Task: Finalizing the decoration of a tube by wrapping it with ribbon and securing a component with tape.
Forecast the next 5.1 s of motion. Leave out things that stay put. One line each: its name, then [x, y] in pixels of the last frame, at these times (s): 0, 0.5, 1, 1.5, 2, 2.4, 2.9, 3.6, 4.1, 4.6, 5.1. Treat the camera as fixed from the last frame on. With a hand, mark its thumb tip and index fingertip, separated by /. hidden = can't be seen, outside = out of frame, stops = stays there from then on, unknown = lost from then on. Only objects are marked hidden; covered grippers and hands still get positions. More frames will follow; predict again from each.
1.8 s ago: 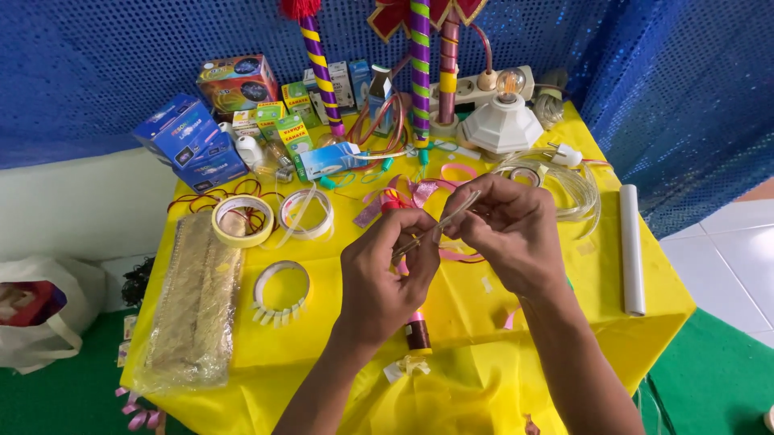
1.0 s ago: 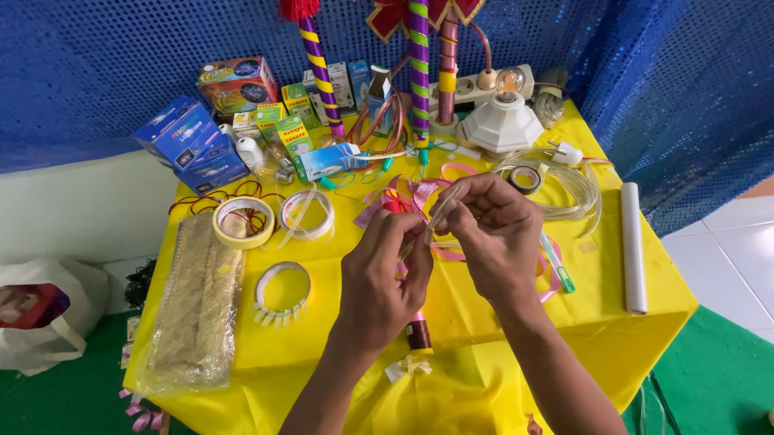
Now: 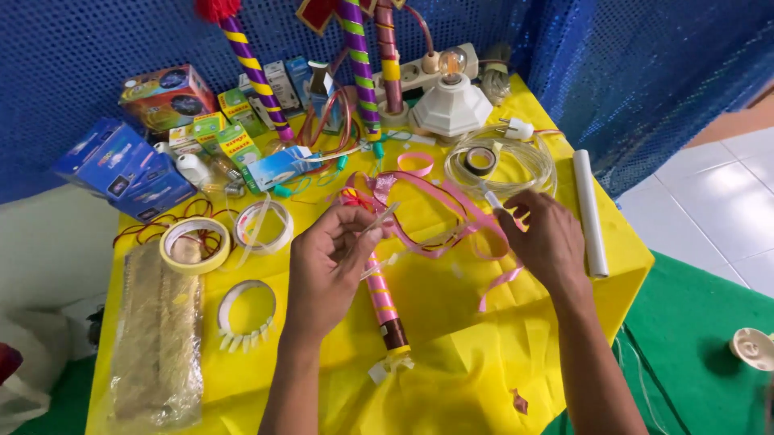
clear two-core electrical wire: [370, 227] [365, 231] [367, 226] [369, 228] [373, 231] [376, 232] [357, 214] [358, 215] [358, 242] [335, 238] [330, 229]
craft knife with green end: [508, 214] [529, 200] [433, 238] [425, 233] [425, 227] [429, 213] [492, 222] [494, 238] stops
left hand: [379, 232]/[379, 229] [379, 231]/[376, 225] [380, 223]/[372, 218] [382, 227]/[374, 218] [388, 226]/[380, 219] [388, 227]/[382, 219] [364, 221]/[363, 217] [361, 216]/[360, 213] [342, 213]/[346, 212] [325, 210]/[327, 204] [337, 218]/[329, 213]
right hand: [499, 214]/[508, 207] [519, 211]/[533, 193] [455, 257]/[431, 237] [442, 248]/[423, 226] [438, 239]/[425, 219] [443, 233]/[430, 211] [497, 227]/[497, 215] [378, 213]/[376, 207] [384, 213]/[378, 210] [431, 187]/[420, 169] [480, 165]/[481, 169]

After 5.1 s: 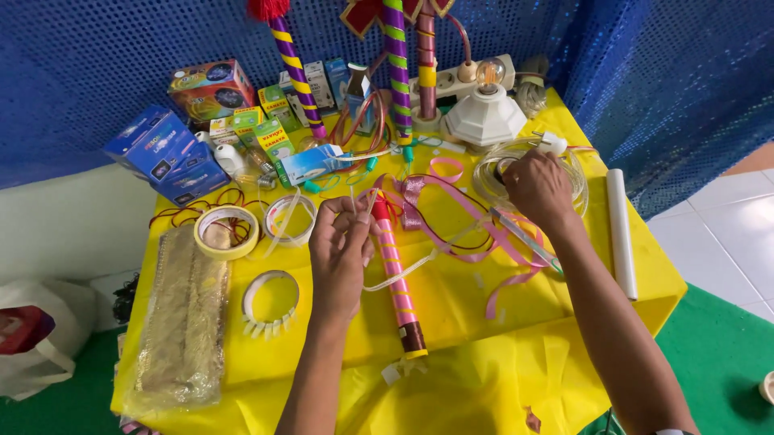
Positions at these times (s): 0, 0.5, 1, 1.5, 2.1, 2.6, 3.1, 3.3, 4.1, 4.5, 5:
clear two-core electrical wire: [360, 224] [368, 253] [372, 269] [384, 259] [389, 289] [406, 297] [403, 297] [398, 297] [386, 281] [383, 278] [380, 276]
black electrical tape roll: [508, 172] [452, 235] [437, 265] [451, 261] [440, 285] [440, 289] [443, 287] [438, 299] [418, 293] [415, 289] [415, 277]
left hand: [369, 214]/[361, 208] [407, 244]/[397, 211] [399, 262]/[412, 239] [395, 253]/[390, 256] [444, 310]/[434, 277] [457, 318]/[441, 279] [441, 310]/[444, 285] [433, 310]/[437, 277] [428, 300]/[416, 282] [421, 293]/[416, 272] [420, 285]/[415, 259]
right hand: [509, 174]/[509, 178] [471, 256]/[465, 239] [455, 285]/[450, 267] [468, 287]/[466, 271] [461, 295]/[451, 271] [454, 279]/[446, 267] [467, 294]/[448, 261] [469, 308]/[457, 284] [446, 293]/[440, 289] [443, 288]/[443, 283] [439, 294]/[445, 264]

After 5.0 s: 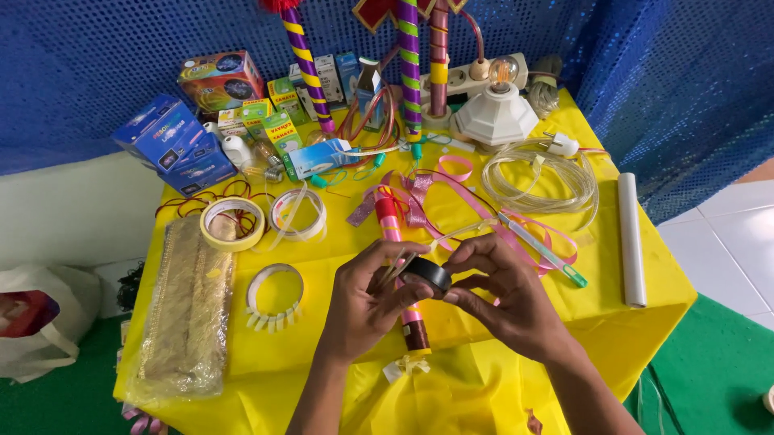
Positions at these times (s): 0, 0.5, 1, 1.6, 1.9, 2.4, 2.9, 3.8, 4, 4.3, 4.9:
clear two-core electrical wire: [389, 274] [317, 261] [317, 250] [324, 247] [348, 252] [362, 272] [361, 275] [363, 271] [364, 268] [394, 270] [407, 260]
craft knife with green end: [542, 250] [542, 250] [542, 250] [542, 250] [542, 250] [542, 250] [527, 235] [566, 219] [557, 223] [568, 234] [568, 234]
black electrical tape roll: [426, 277] [461, 278] stops
small green bulb socket with wires: [318, 180] [318, 180] [318, 180] [312, 178] [370, 160] [378, 246] [373, 253] [373, 245] [376, 244] [414, 251] [478, 221]
left hand: [430, 286]/[426, 259] [309, 244]/[320, 256] [317, 244]/[319, 235] [322, 242]/[326, 240] [349, 248]/[351, 249] [389, 261]/[387, 263] [385, 265]/[396, 270] [382, 259]/[400, 253] [384, 257]/[403, 257] [424, 267]/[416, 275] [413, 265]/[418, 259]
right hand: [449, 295]/[456, 264] [446, 295]/[446, 283] [330, 191]/[328, 190] [324, 173]/[333, 179] [386, 176]/[384, 182] [401, 260]/[405, 260] [500, 227]/[506, 223] [567, 221]/[568, 215] [542, 220]/[553, 199] [446, 272]/[429, 236] [478, 229]/[473, 215]

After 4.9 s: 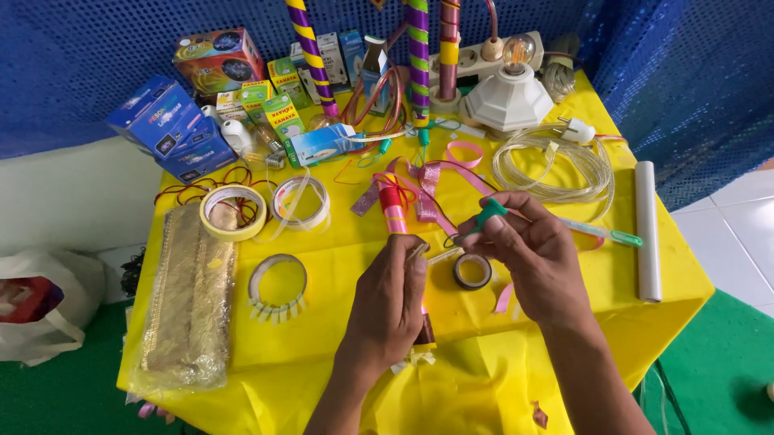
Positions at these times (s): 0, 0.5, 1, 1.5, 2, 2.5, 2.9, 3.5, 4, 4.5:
clear two-core electrical wire: [415, 255] [428, 254] [436, 258] [438, 261] [439, 261] [441, 263] [447, 258] [441, 223] [446, 224] [458, 227]
small green bulb socket with wires: [491, 215] [490, 215] [461, 223] [461, 235] [469, 242] [479, 251] [479, 234] [480, 211] [479, 207] [491, 208]
left hand: [420, 260]/[426, 253] [424, 264]/[439, 279] [428, 267]/[433, 263] [429, 262]/[422, 287] [429, 264]/[422, 291] [439, 259]/[419, 290] [435, 252]/[434, 284] [433, 223]/[433, 247] [429, 223]/[431, 247] [451, 230]/[442, 245]
right hand: [490, 223]/[484, 207] [491, 228]/[468, 195] [465, 237]/[438, 204] [449, 271]/[441, 228] [460, 257]/[450, 250] [456, 268]/[445, 263] [459, 258]/[451, 260] [452, 224]/[448, 219] [495, 249]/[492, 240] [473, 292]/[469, 289]

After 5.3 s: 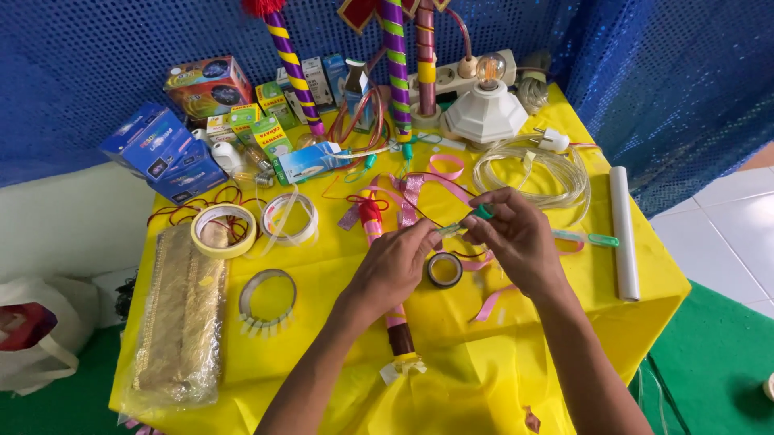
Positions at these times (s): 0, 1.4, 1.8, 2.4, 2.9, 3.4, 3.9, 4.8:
clear two-core electrical wire: [440, 232] [391, 207] [399, 219] [418, 239] [430, 241] [424, 235] [419, 220] [409, 214]
craft knife with green end: [572, 236] [592, 229] [534, 250] [469, 229] [458, 228] [450, 228] [436, 207] [486, 183]
small green bulb socket with wires: [483, 213] [402, 233] hidden hidden hidden hidden hidden hidden
left hand: [436, 233]/[439, 248] [405, 200]/[413, 215] [421, 207]/[428, 214] [430, 226]/[431, 219] [430, 226]/[433, 221] [420, 219]/[424, 218] [409, 207]/[414, 208] [421, 207]/[421, 205]
right hand: [468, 222]/[473, 204] [580, 226]/[589, 220] [516, 249]/[511, 227] [483, 242]/[468, 228] [473, 246]/[453, 228] [460, 247]/[443, 224] [446, 231]/[431, 206] [490, 194]/[485, 177]

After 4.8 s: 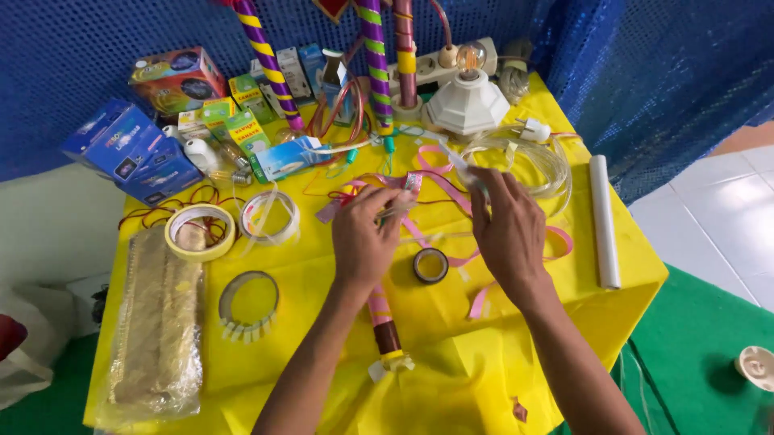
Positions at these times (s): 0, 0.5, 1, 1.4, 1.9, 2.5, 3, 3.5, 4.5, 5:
clear two-core electrical wire: [392, 210] [375, 201] [396, 207] [396, 246] [385, 260] [398, 264] [404, 272] stops
craft knife with green end: [469, 176] [510, 230] stops
black electrical tape roll: [431, 265] [431, 265] [432, 241] [431, 244] [422, 257] [420, 249] [421, 240] [417, 239] [407, 231] [407, 232]
small green bulb socket with wires: hidden [386, 221] [404, 239] hidden hidden hidden hidden hidden hidden [426, 250]
left hand: [404, 202]/[404, 200] [389, 196]/[389, 197] [406, 207]/[399, 188] [433, 261]/[427, 217] [408, 267]/[416, 240] [428, 275]/[425, 239] [422, 275]/[426, 253] [426, 269]/[427, 251] [417, 261]/[414, 245] [420, 261]/[416, 242]
right hand: [474, 187]/[468, 169] [446, 241]/[444, 232] [447, 239]/[446, 230] [448, 255]/[467, 237] [440, 277]/[438, 244] [440, 253]/[437, 228] [451, 256]/[446, 236] [447, 246]/[442, 242] [438, 242]/[438, 231] [435, 237]/[432, 235]

